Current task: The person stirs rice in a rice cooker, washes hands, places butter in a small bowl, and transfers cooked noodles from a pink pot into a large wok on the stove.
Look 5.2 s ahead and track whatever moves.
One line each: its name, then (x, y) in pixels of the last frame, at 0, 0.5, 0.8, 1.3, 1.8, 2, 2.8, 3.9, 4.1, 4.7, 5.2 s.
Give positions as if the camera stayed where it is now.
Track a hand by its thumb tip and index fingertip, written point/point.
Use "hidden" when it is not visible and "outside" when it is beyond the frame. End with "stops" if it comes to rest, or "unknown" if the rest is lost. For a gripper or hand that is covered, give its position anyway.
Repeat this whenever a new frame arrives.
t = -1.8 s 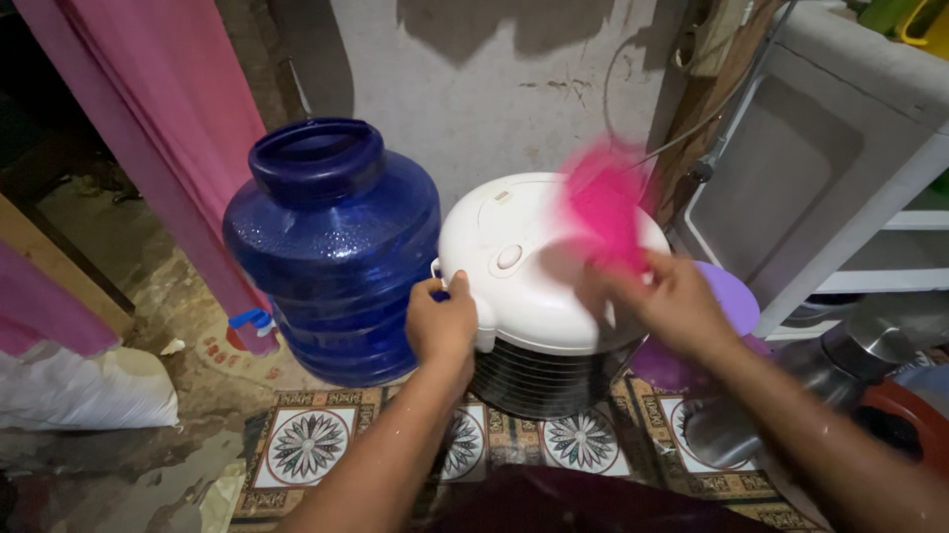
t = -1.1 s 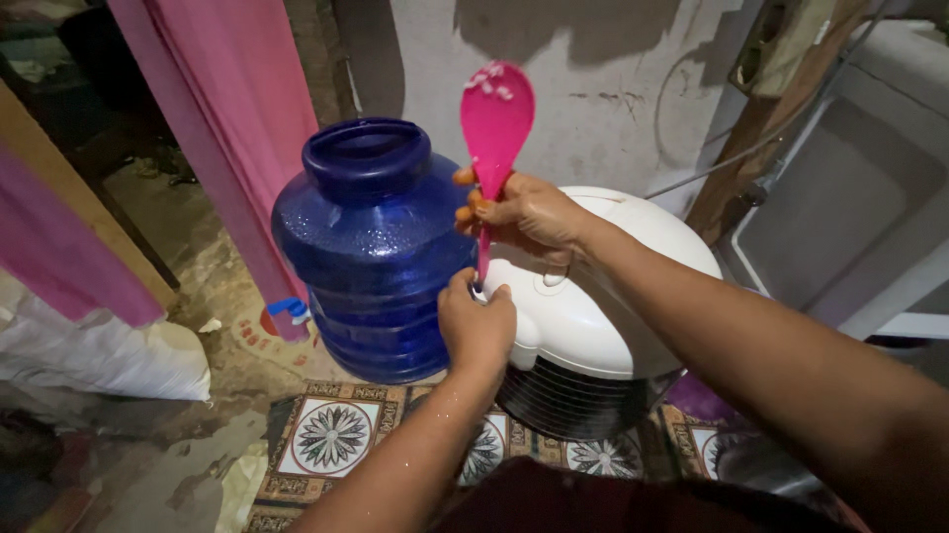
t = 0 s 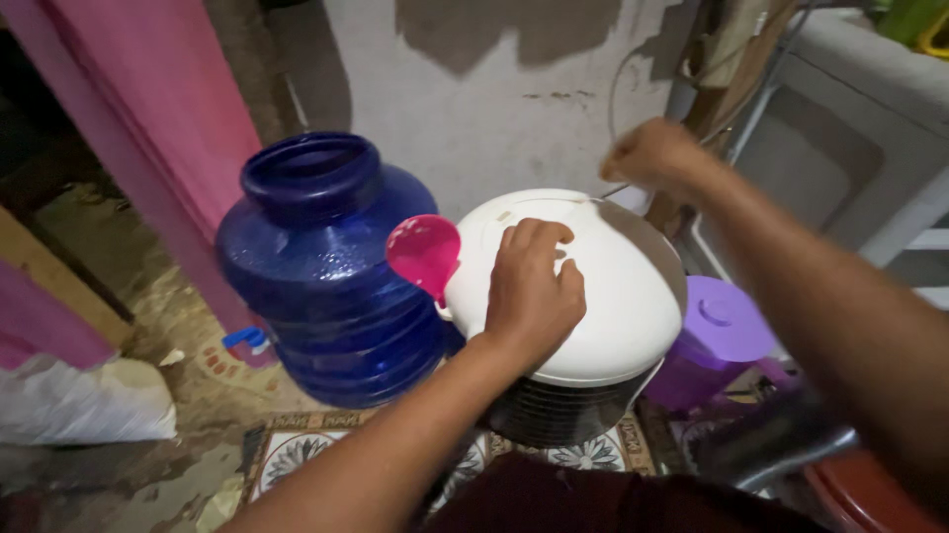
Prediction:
grey power cord with plug: (706, 175) (714, 172) (719, 176) (724, 171) (650, 93) (692, 28) (709, 12) (713, 11) (711, 8) outside outside
left hand: (566, 263)/(567, 239) (616, 231)/(609, 215) (614, 233)/(606, 213) (612, 228)/(602, 212) (609, 227)/(602, 211) (608, 229)/(601, 216) (605, 223)/(598, 213) (605, 220)/(602, 210) (605, 221)/(601, 209) (602, 221)/(598, 210) (596, 228)/(594, 227)
right hand: (612, 177)/(615, 170) (710, 154)/(713, 147) (737, 169)/(742, 169) (738, 163)/(736, 151) (671, 126)/(676, 121) (683, 62)/(702, 77) (694, 30)/(700, 57) (703, 36)/(778, 1) (704, 20)/outside (709, 7)/outside (680, 19)/outside

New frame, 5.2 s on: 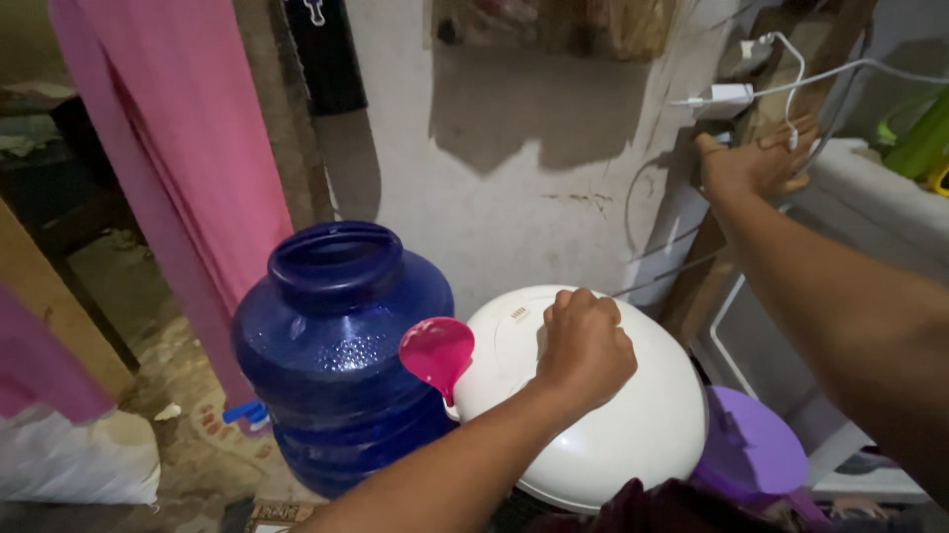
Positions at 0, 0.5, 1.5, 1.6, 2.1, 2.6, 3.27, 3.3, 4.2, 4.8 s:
pink rice paddle: (439, 357) (439, 357) (439, 357) (439, 357) (439, 357) (439, 357) (473, 267) (471, 266) (497, 227) (497, 227)
white and black rice cooker: (578, 403) (578, 403) (578, 403) (578, 403) (602, 396) (601, 375) (591, 359) (591, 358) (581, 369) (576, 363)
grey power cord with plug: (721, 138) (719, 139) (727, 140) (742, 142) stops
left hand: (614, 332)/(612, 329) (612, 335)/(606, 334) (627, 343)/(621, 322) (620, 348)/(615, 325) (670, 418)/(644, 373) (631, 371)/(636, 329) (579, 347)/(570, 347) (577, 349)/(571, 348) (569, 343)/(562, 312) (553, 337)/(551, 308)
right hand: (701, 137)/(810, 119) (702, 143)/(770, 143) (712, 143)/(809, 121) (687, 169)/(771, 137) (613, 295)/(605, 287) (643, 274)/(644, 268) (495, 272)/(492, 248) (494, 264)/(489, 245) (647, 286)/(654, 278) (662, 310)/(668, 299)

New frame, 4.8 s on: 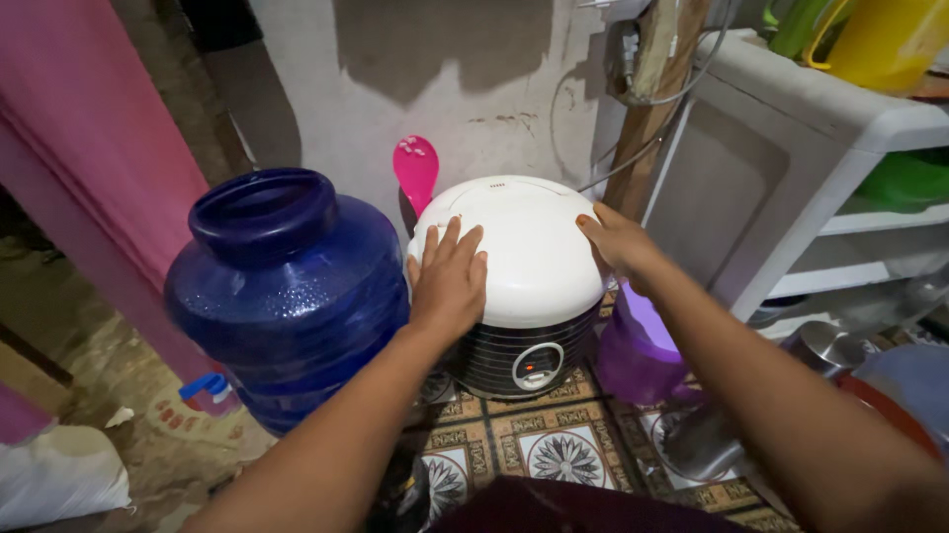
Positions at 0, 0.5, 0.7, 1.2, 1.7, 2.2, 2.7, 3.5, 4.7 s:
white and black rice cooker: (512, 284) (505, 260) stops
purple lidded pitcher: (641, 346) (641, 346) (641, 346) (667, 318) (666, 294) (675, 288) (706, 292) stops
stainless steel bottle: (741, 412) (741, 412) (741, 412) (783, 384) (780, 354) (757, 363) (749, 384) (749, 384) (792, 364)
small sachet packet: hidden (937, 60) (937, 60) (937, 60) (937, 60) (937, 60) outside outside outside
left hand: (482, 260)/(477, 233) (523, 272)/(519, 267) (581, 289)/(577, 280) (673, 357)/(636, 326) (705, 315)/(620, 292) (670, 286)/(654, 271) (925, 191)/(912, 189) (906, 194)/(889, 186) (831, 342)/(778, 282)
right hand: (584, 220)/(590, 209) (625, 258)/(632, 234) (727, 296)/(735, 260) (775, 334)/(796, 273) (764, 321)/(786, 268) (773, 329)/(792, 262) outside outside (831, 400)/(843, 368)

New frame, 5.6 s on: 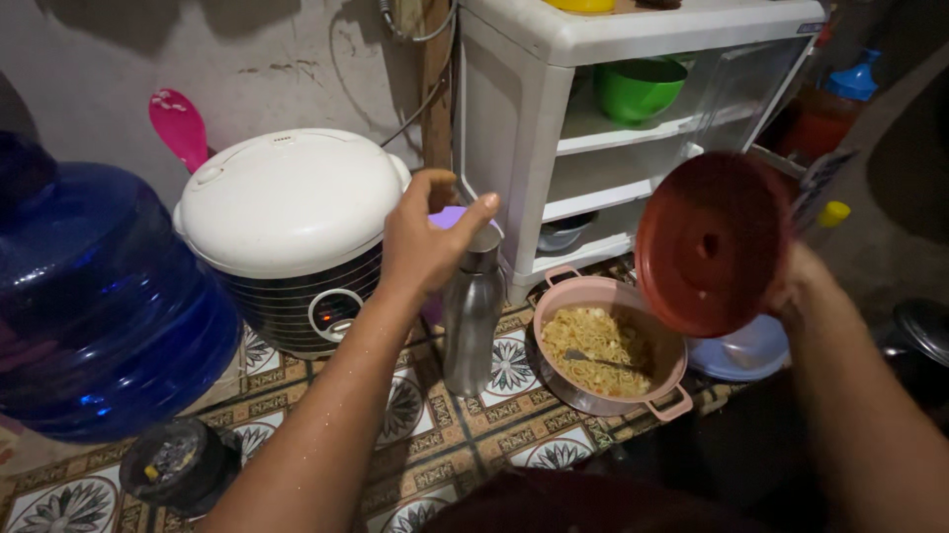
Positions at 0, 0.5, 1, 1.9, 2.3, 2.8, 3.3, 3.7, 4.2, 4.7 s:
stainless steel bottle: (472, 314) (472, 314) (472, 314) (404, 309) (379, 328) stops
red pot lid with black knob: (712, 244) (659, 275) (529, 306) (489, 348) (477, 352) (486, 355) stops
metal fork: (598, 360) (598, 360) (598, 360) hidden hidden (583, 365) (591, 360) (593, 355) (597, 347) (532, 392)
left hand: (494, 204)/(454, 185) (507, 204)/(475, 186) (476, 221)/(459, 215) (432, 251)/(386, 228) (393, 252)/(338, 238) (446, 244)/(418, 213) (510, 284)/(509, 254) (521, 301)/(520, 272) (522, 300)/(519, 280) (511, 327)/(503, 319)
right hand: (734, 229)/(711, 222) (683, 242)/(663, 259) (549, 289)/(538, 298) (517, 335)/(515, 337) (499, 343)/(497, 349) (597, 375)/(607, 375) (604, 374)/(605, 362) (606, 327)/(620, 321) (578, 309)/(560, 312) (543, 402)/(535, 401)

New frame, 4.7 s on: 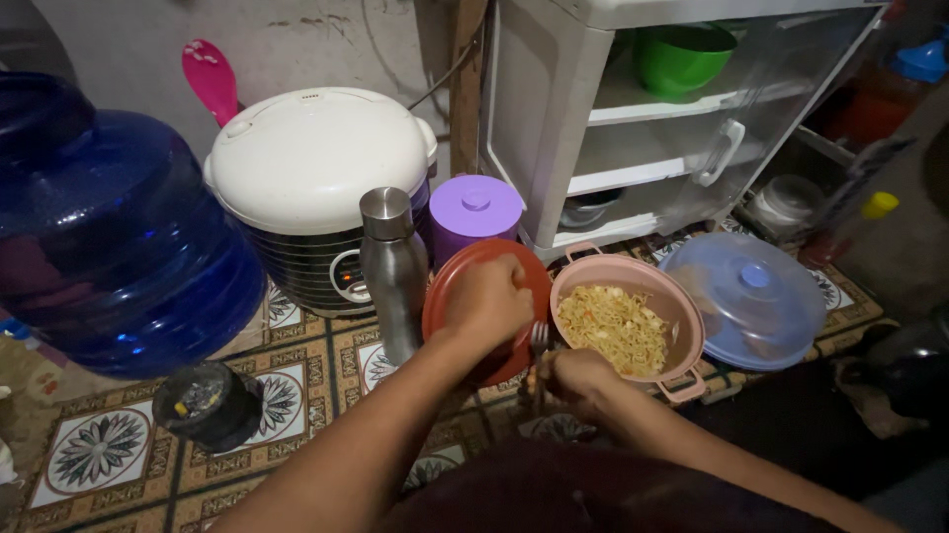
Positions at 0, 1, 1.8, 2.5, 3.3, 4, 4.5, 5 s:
pink pot of noodles: (624, 321) (618, 326) (657, 344) (655, 364) outside outside outside outside
left hand: (524, 294)/(516, 285) (522, 354)/(512, 346) (596, 354)/(587, 354) (595, 384)/(611, 376) outside outside outside outside
right hand: (548, 370)/(541, 368) (618, 346)/(630, 342) (676, 387)/(679, 400) (691, 413)/(687, 379) outside outside outside outside

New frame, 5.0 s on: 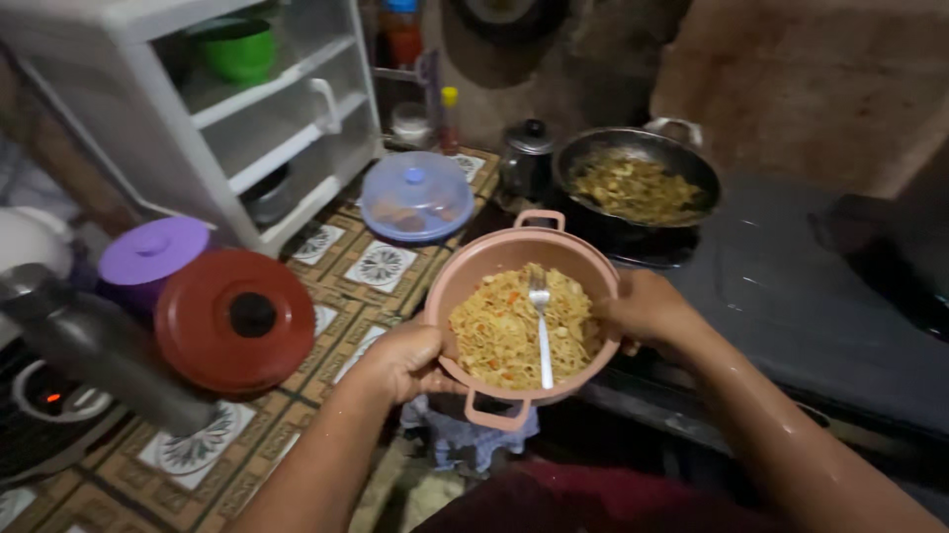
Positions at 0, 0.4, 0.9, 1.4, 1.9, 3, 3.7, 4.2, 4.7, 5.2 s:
pink pot of noodles: (522, 317) (448, 296) (464, 291) (591, 315) (745, 344) (806, 292) (782, 299) stops
left hand: (458, 350)/(469, 325) (392, 336)/(393, 297) (406, 326)/(421, 286) (524, 328)/(544, 295) (663, 344)/(674, 297) (732, 296)/(728, 281) (808, 409)/(813, 410) outside outside outside
right hand: (596, 308)/(593, 308) (526, 287)/(523, 272) (544, 291)/(544, 272) (685, 322)/(689, 315) (893, 358)/(923, 340) (872, 346)/(885, 321) outside outside outside outside

